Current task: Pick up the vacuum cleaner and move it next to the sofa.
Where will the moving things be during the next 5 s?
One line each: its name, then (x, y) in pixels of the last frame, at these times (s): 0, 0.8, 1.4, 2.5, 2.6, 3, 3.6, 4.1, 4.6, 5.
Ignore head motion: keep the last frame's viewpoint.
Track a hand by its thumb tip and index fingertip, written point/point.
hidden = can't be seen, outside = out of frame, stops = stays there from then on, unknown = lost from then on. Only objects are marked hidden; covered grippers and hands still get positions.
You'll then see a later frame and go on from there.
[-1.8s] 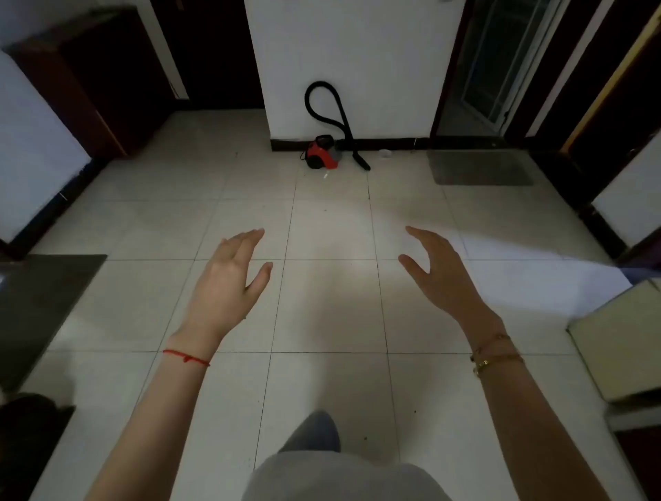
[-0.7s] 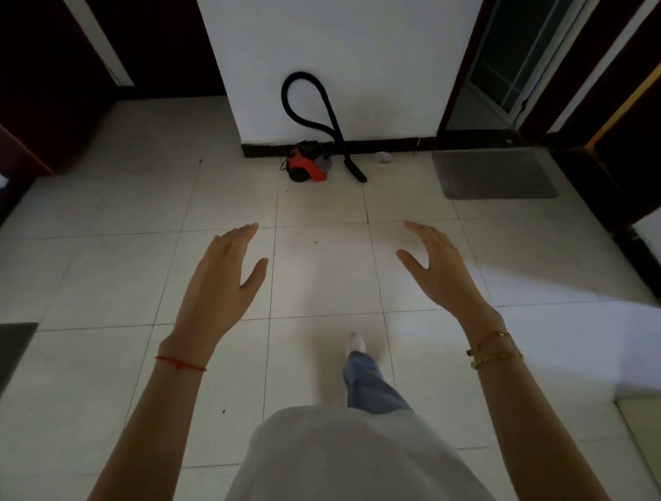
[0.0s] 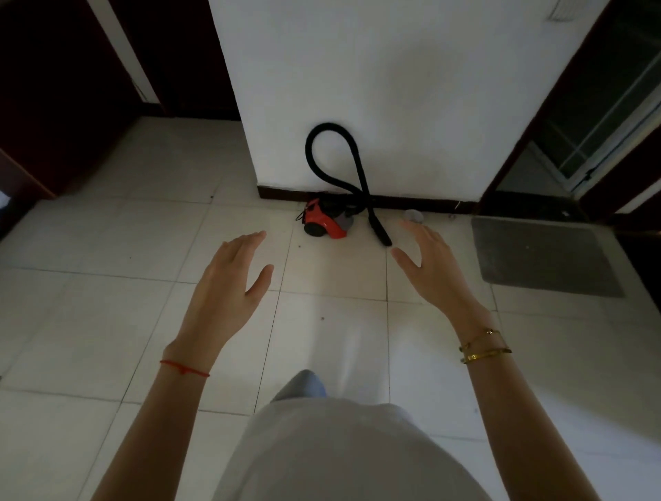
black vacuum hose with wand and nozzle: (359, 178) (359, 178) (359, 178) (359, 178) (359, 178) (354, 176) (343, 178) (339, 180) (335, 183) (329, 190)
left hand: (269, 267)/(261, 233) (288, 95)/(286, 80) (307, 93)/(306, 85) (322, 190)/(318, 187) (325, 190)/(321, 189) (327, 197)/(320, 200) (327, 195)/(323, 198) (331, 196)/(332, 195) stops
right hand: (394, 246)/(401, 218) (359, 103)/(365, 92) (365, 98)/(370, 91) (342, 185)/(359, 167) (341, 186)/(358, 167) (342, 185)/(356, 169) (341, 190)/(351, 173) (347, 187)/(349, 178) (341, 189)/(342, 184) (339, 192)/(342, 189)

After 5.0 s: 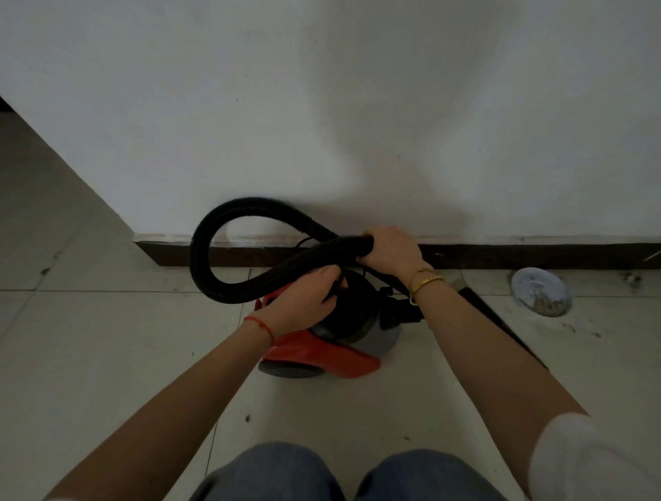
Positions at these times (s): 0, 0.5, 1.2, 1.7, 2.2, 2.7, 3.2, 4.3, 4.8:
red and black vacuum cleaner: (328, 325) (326, 326) (326, 320) (324, 320) (328, 321) (332, 299) hidden hidden hidden
black vacuum hose with wand and nozzle: (325, 246) (318, 256) (311, 260) (321, 248) (358, 213) (430, 123) hidden hidden hidden
left hand: (337, 292)/(338, 286) (336, 293)/(340, 285) (337, 295)/(342, 286) (338, 296)/(341, 266) (349, 292)/(338, 282) (363, 256)/(349, 241) unknown
right hand: (358, 259)/(364, 248) (355, 268)/(359, 256) (354, 279)/(358, 270) (361, 265)/(365, 255) (372, 243)/(382, 235) (445, 161)/(456, 132) unknown

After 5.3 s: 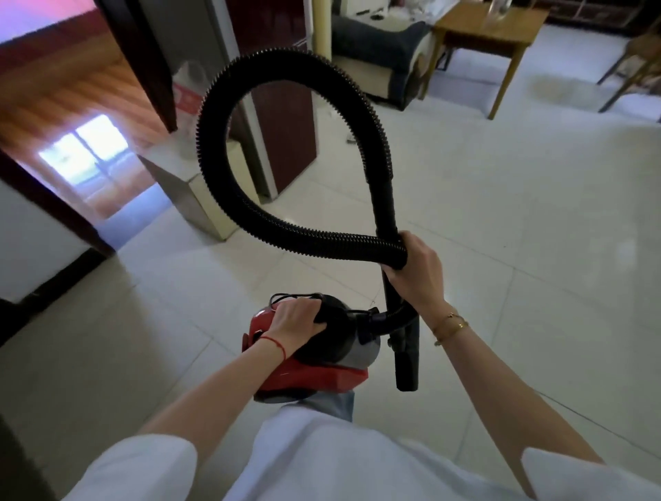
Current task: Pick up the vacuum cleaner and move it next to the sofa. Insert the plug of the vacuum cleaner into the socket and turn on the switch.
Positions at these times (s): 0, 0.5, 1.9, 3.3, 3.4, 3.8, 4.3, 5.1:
red and black vacuum cleaner: (312, 347) (349, 223) (412, 78) (405, 38) (403, 44) (395, 78) (387, 104) (388, 104)
black vacuum hose with wand and nozzle: (384, 212) (433, 147) (466, 31) (425, 12) (423, 19) (414, 53) (408, 76) (393, 83)
black power plug with cord: (372, 311) (404, 200) (447, 56) (426, 17) (423, 22) (413, 61) (403, 91) (403, 92)
left hand: (325, 318)/(316, 310) (366, 199)/(359, 197) (424, 58)/(419, 58) (412, 21)/(408, 23) (410, 27)/(407, 28) (401, 64)/(397, 65) (391, 93)/(388, 93) (396, 92)/(388, 89)
right hand: (383, 259)/(391, 242) (423, 152)/(431, 143) (461, 17)/(467, 11) outside outside (417, 40)/(419, 38) (408, 72)/(411, 66) (404, 75)/(406, 72)

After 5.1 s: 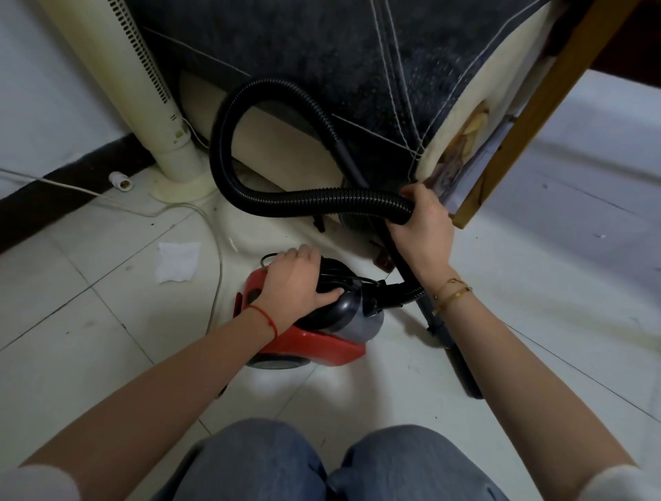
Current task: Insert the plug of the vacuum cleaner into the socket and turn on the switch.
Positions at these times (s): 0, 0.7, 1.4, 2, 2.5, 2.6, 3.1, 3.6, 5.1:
black vacuum hose with wand and nozzle: (362, 191) (352, 208) (343, 219) (342, 192) stops
black power plug with cord: (379, 284) (377, 283) (350, 264) (303, 221) (193, 220) (163, 234) (122, 379) (142, 421) (133, 435)
left hand: (342, 285)/(313, 257) (356, 269)/(349, 266) (301, 260)/(288, 260) (263, 255)/(254, 264) (164, 312)/(161, 323) (150, 340)/(147, 347) (168, 431)/(138, 414) (154, 442)/(127, 430) (153, 445)/(128, 430)
right hand: (390, 212)/(402, 198) (365, 216)/(392, 213) (354, 228)/(371, 215) (289, 219)/(293, 245) (204, 234)/(207, 255) (179, 246)/(184, 264) (114, 370)/(130, 362) (127, 413)/(144, 397) (126, 420)/(129, 420)

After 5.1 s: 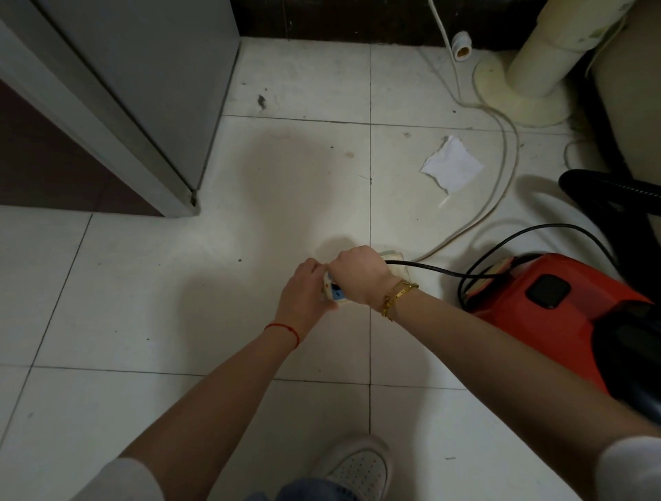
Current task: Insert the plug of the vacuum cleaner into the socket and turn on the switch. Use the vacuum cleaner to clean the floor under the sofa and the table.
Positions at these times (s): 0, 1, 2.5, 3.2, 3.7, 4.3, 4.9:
black vacuum hose with wand and nozzle: (620, 201) (620, 201) (620, 201) outside outside outside outside
left hand: (335, 306)/(329, 276) (532, 286)/(552, 263) (561, 319)/(564, 298) outside outside (625, 227)/(637, 225) (633, 221)/(607, 214)
right hand: (345, 272)/(343, 273) (644, 247)/(656, 218) outside outside outside outside outside

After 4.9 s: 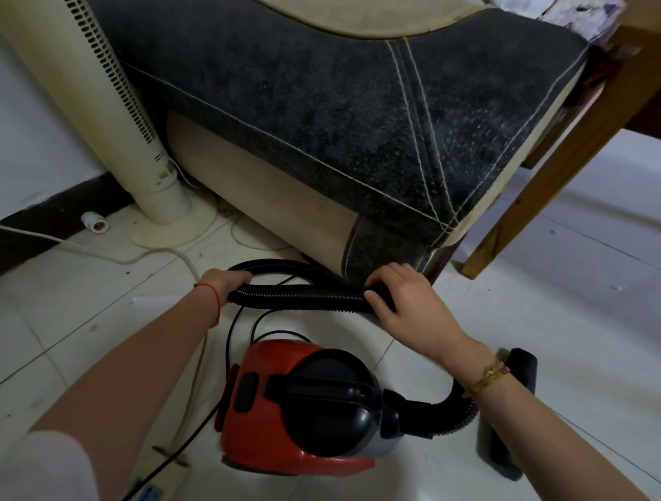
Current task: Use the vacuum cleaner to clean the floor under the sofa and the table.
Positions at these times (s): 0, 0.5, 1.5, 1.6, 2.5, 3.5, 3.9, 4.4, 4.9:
black vacuum hose with wand and nozzle: (336, 297) (275, 233) (443, 167) (434, 165) (514, 230) (608, 335) (553, 415) (555, 430) (656, 402)
left hand: (251, 283)/(241, 286) (184, 303)/(176, 294) unknown
right hand: (366, 291)/(367, 287) (302, 259)/(297, 209) (453, 145)/outside (497, 191)/(463, 52) (547, 219)/(512, 182) outside/(647, 286) (647, 446)/(574, 382) outside/(575, 381) outside

